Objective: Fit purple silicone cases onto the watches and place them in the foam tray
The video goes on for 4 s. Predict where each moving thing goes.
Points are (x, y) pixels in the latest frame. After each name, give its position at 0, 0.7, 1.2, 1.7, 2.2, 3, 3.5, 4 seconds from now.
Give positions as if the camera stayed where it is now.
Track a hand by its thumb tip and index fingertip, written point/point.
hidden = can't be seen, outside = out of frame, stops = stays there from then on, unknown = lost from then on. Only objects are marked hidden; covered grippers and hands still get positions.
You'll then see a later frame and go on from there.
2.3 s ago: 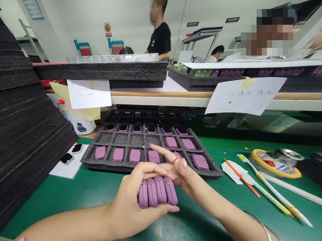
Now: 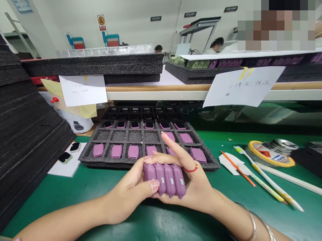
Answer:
purple smartwatch: (179, 181) (172, 185) (166, 185) (174, 194) (171, 189) hidden hidden hidden
purple smartwatch: (170, 179) (162, 181) (157, 181) (167, 191) (165, 187) hidden hidden hidden
purple smartwatch: (160, 178) (153, 178) (149, 179) (161, 189) (159, 185) (163, 188) hidden hidden
purple smartwatch: (150, 175) (145, 178) (142, 178) (155, 187) (153, 183) (156, 185) stops
small crumpled white wipe: hidden hidden hidden hidden (273, 147) (165, 191) (160, 195) (160, 195)
left hand: (162, 179)/(166, 166) (166, 183)/(161, 165) (172, 188)/(159, 166) (180, 204)/(164, 171) (173, 197)/(164, 178) (178, 209)/(166, 184) stops
right hand: (153, 190)/(165, 135) (150, 189)/(158, 141) (144, 186)/(155, 144) (223, 160)/(211, 153) (266, 150)/(271, 151) (172, 189)/(167, 196) (166, 185)/(164, 193) (168, 185)/(166, 194)

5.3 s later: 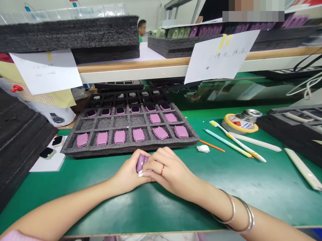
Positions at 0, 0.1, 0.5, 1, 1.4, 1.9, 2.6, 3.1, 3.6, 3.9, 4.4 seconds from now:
purple smartwatch: hidden hidden (162, 176) (142, 171) (140, 172) (144, 173) (141, 166) (146, 168) (136, 171) (133, 161) (131, 162)
purple smartwatch: hidden hidden (155, 173) (136, 168) (135, 171) (138, 174) (138, 168) (141, 166) (131, 164) (127, 162) (122, 161)
purple smartwatch: hidden hidden (147, 172) (127, 170) (127, 172) (129, 177) (131, 172) (133, 166) (123, 163) (121, 163) (116, 163)
purple smartwatch: (141, 163) (141, 163) (140, 171) (118, 172) (118, 173) (120, 180) (124, 176) (125, 166) (117, 163) (114, 163) (111, 162)
flat white wipe: (141, 173) (143, 170) (204, 130) (214, 141) stops
left hand: (159, 179)/(149, 160) (160, 178)/(148, 160) (166, 196)/(153, 164) (152, 184)/(139, 148) (156, 188)/(140, 150) (155, 190)/(141, 156) (152, 190)/(140, 147) (156, 190)/(143, 146) (147, 171)/(147, 158) (130, 147)/(143, 151) (122, 151)/(143, 151)
right hand: (142, 172)/(142, 171) (144, 167)/(144, 166) (199, 128)/(200, 131) (126, 184)/(112, 132) (126, 205)/(114, 145) (147, 135)/(128, 133) (124, 196)/(130, 133) (129, 179)/(134, 124) (131, 177)/(118, 140) (138, 163)/(143, 160) (157, 139)/(159, 140)

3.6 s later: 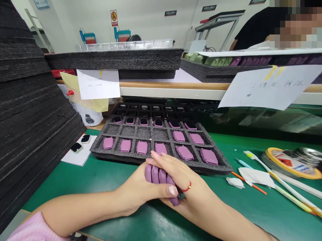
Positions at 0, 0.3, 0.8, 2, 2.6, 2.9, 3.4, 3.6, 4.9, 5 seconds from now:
purple smartwatch: (172, 187) (168, 176) (166, 177) (163, 175) (163, 174) (168, 129) (157, 134) stops
purple smartwatch: (163, 177) (157, 175) (155, 173) (152, 175) (151, 175) (161, 176) (155, 170) (157, 168) (157, 175) (156, 174)
purple smartwatch: (155, 175) (150, 174) (149, 173) (144, 171) (146, 173) (151, 174) (146, 171) (148, 171) (148, 177) (147, 177)
purple smartwatch: (148, 173) (144, 172) (143, 171) (141, 170) (143, 170) (145, 175) (141, 173) (142, 174) (141, 178) (142, 179)
left hand: (183, 191)/(178, 176) (163, 161)/(173, 167) (157, 163)/(175, 168) (155, 164)/(168, 167) (153, 157)/(174, 175) (163, 162)/(167, 169) (153, 149)/(164, 168) (154, 149)/(163, 167) (154, 155)/(166, 169) (154, 155)/(164, 171)
right hand: (157, 191)/(157, 152) (170, 179)/(176, 178) (199, 161)/(203, 162) (165, 197)/(161, 179) (165, 182)/(162, 157) (162, 137)/(163, 124) (156, 182)/(160, 167) (159, 173)/(163, 174) unknown

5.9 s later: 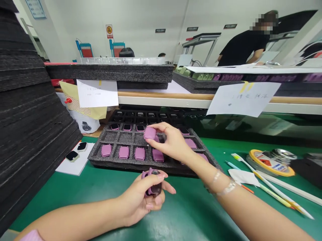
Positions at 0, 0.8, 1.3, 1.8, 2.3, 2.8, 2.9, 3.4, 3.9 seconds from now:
purple smartwatch: (150, 133) (142, 138) (140, 137) (156, 174) (160, 175) (158, 179) (159, 171) (139, 138) (139, 138)
purple smartwatch: (155, 182) (153, 175) (152, 179) (148, 177) (149, 179) (150, 173) (149, 177) (155, 182) (155, 172)
purple smartwatch: (146, 181) (143, 179) (145, 184) (144, 182) (144, 182) (144, 174) (143, 174) (146, 189) (146, 176)
left hand: (164, 171)/(164, 177) (150, 153)/(161, 173) (155, 161)/(159, 171) (156, 157)/(156, 172) (154, 157)/(168, 165) (161, 165)/(163, 174) (155, 159)/(161, 171) (157, 164)/(165, 176) (151, 153)/(160, 167)
right hand: (148, 140)/(147, 130) (156, 199)/(154, 168) (137, 136)/(141, 135) (153, 177)/(149, 163) (168, 172)/(168, 180) (156, 189)/(150, 162) (154, 177)/(150, 156) (138, 137)/(137, 131) (155, 181)/(161, 181)

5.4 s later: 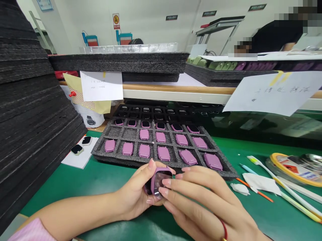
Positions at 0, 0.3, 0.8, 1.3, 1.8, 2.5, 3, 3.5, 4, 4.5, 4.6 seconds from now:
purple smartwatch: (162, 181) (167, 188) (159, 143) (128, 133) stops
purple smartwatch: (149, 185) (152, 183) (151, 182) (163, 191) (158, 169) (163, 182) (163, 179) (163, 185) (161, 158) (114, 132) (114, 131)
left hand: (157, 158)/(169, 174) (160, 159)/(170, 180) (158, 156)/(159, 174) (169, 169)/(173, 191) (156, 150)/(167, 169) (158, 157)/(186, 177) (158, 156)/(177, 175) (159, 154)/(169, 173) (154, 149)/(170, 175) (172, 213)/(175, 216) (172, 212)/(175, 214)

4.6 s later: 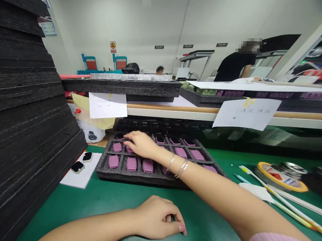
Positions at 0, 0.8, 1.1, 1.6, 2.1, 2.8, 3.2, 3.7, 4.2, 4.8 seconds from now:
stack of purple smartwatches: hidden (145, 135) (169, 132) (188, 135) (185, 136) (207, 193) (205, 195) (181, 207) (183, 217) (183, 217)
white and yellow toothbrush: (281, 200) (281, 200) (281, 200) (281, 200) (281, 200) (281, 200) (281, 200) (281, 200) (302, 198) (246, 226)
left hand: (184, 232)/(187, 234) (181, 228)/(187, 232) (183, 228)/(188, 231) (183, 226)/(185, 230) (190, 199)/(188, 205) (196, 161)/(204, 172) (228, 227)/(204, 180) (203, 229)/(177, 182) outside/(185, 209) (199, 240)/(186, 209)
right hand: (125, 145)/(125, 138) (142, 139)/(141, 135) (164, 136)/(163, 132) (182, 138)/(181, 134) (181, 145)/(179, 130) (191, 197)/(204, 154) (189, 205)/(202, 153) (220, 211)/(209, 169) (295, 194)/(285, 193) outside/(240, 217)

